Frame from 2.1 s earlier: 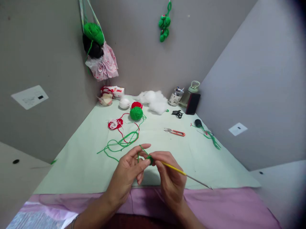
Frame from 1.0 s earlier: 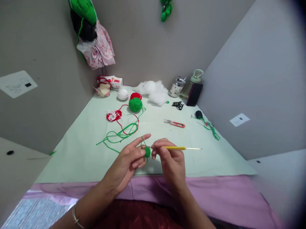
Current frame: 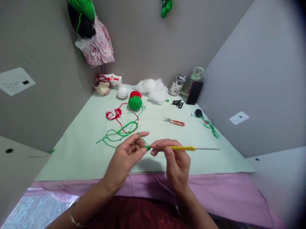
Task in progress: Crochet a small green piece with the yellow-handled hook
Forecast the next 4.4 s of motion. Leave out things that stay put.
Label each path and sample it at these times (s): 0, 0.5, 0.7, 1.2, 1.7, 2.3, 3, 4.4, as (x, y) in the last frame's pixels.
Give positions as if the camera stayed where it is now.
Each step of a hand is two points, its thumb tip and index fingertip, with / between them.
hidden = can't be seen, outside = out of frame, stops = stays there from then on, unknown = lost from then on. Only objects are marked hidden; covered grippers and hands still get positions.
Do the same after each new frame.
yellow-handled crochet hook: (182, 148) (182, 153) (162, 178) (176, 153) (176, 148) (179, 143) (183, 160) (177, 145)
right hand: (165, 146)/(157, 147) (163, 149)/(154, 148) (152, 154)/(143, 153) (156, 148)/(149, 146) (161, 143)/(155, 145) (167, 141)/(160, 145) (161, 153)/(155, 150) (162, 142)/(156, 143)

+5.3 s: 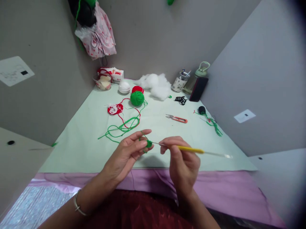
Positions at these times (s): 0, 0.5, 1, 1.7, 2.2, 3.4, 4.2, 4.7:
yellow-handled crochet hook: (188, 149) (167, 171) (179, 141) (186, 152) (185, 146) (179, 137) (183, 143) (184, 141)
right hand: (168, 145)/(160, 144) (156, 149)/(150, 144) (163, 139)/(157, 140) (166, 148)/(157, 148) (165, 142)/(158, 141) (170, 135)/(161, 138) (165, 139)/(159, 139) (165, 139)/(159, 138)

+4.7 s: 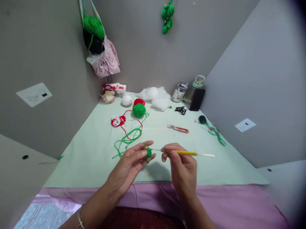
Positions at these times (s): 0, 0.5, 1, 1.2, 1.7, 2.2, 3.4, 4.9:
yellow-handled crochet hook: (185, 153) (200, 144) (188, 151) (186, 155) (186, 157) (185, 164) (187, 152) (190, 170)
small green crochet piece: (148, 153) (195, 162) (167, 160) (158, 164) (161, 165) (156, 165) (156, 155) (154, 155)
loose green yarn strand: (128, 139) (131, 135) (132, 138) (132, 136) (133, 135) (142, 154) (133, 138) (133, 137)
left hand: (152, 150)/(154, 142) (128, 122)/(133, 125) (115, 116)/(117, 109) (143, 156)/(161, 137) (147, 149)/(159, 155) (127, 126)/(149, 128) (158, 153)/(157, 143) (155, 156)/(153, 144)
right hand: (166, 151)/(160, 150) (197, 147)/(194, 152) (174, 148)/(170, 153) (166, 155)/(159, 157) (172, 154)/(165, 157) (168, 157)/(161, 158) (174, 149)/(168, 152) (170, 161)/(160, 164)

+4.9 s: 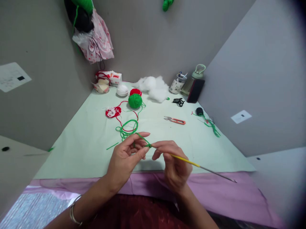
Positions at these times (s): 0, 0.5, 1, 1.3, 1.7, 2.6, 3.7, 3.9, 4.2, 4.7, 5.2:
yellow-handled crochet hook: (185, 161) (179, 180) (160, 181) (184, 156) (179, 146) (177, 142) (184, 160) (183, 158) (183, 153) (172, 174) (185, 154)
small green crochet piece: (149, 146) (147, 146) (148, 148) (144, 148) (147, 147) (150, 148) (148, 145) (146, 145) (147, 145) (143, 143) (142, 146)
left hand: (150, 147)/(149, 136) (149, 146)/(147, 136) (151, 149)/(146, 133) (149, 146)/(146, 130) (150, 146)/(147, 128) (152, 146)/(152, 135) (147, 146)/(147, 135) (145, 146)/(148, 136) (144, 145)/(147, 135) (143, 145)/(146, 137) (146, 143)/(146, 132)
right hand: (165, 152)/(155, 155) (155, 158)/(147, 156) (151, 157)/(143, 152) (163, 149)/(157, 148) (163, 143)/(157, 144) (164, 140)/(157, 141) (161, 151)/(153, 152) (162, 151)/(154, 151) (163, 148)/(156, 147) (152, 155)/(144, 152) (164, 149)/(157, 147)

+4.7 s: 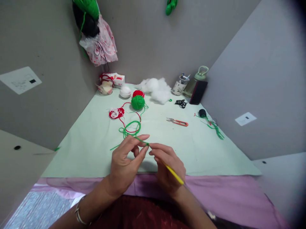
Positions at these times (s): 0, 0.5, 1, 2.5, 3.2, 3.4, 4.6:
yellow-handled crochet hook: (176, 176) (188, 156) (183, 156) (173, 161) (189, 145) (188, 150) (182, 154)
small green crochet piece: (147, 145) (146, 148) (150, 149) (152, 149) (145, 143) (149, 146) (153, 150)
left hand: (146, 147)/(149, 139) (150, 144)/(150, 134) (156, 149)/(153, 131) (156, 146)/(154, 135) (149, 141)/(147, 130) (154, 144)/(151, 137) (158, 150)/(152, 133)
right hand: (156, 157)/(148, 153) (168, 151)/(160, 149) (166, 150)/(160, 150) (158, 150)/(152, 147) (173, 141)/(168, 141) (169, 144)/(165, 144) (162, 149)/(156, 147)

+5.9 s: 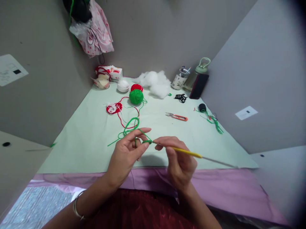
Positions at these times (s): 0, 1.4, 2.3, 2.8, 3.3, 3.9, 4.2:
yellow-handled crochet hook: (188, 153) (179, 160) (179, 145) (182, 137) (184, 172) (180, 155) (184, 158)
right hand: (166, 146)/(158, 144) (160, 148)/(154, 145) (162, 140)/(156, 139) (172, 136)/(164, 139) (160, 154)/(151, 149) (159, 144)/(151, 142) (162, 147)/(156, 143)

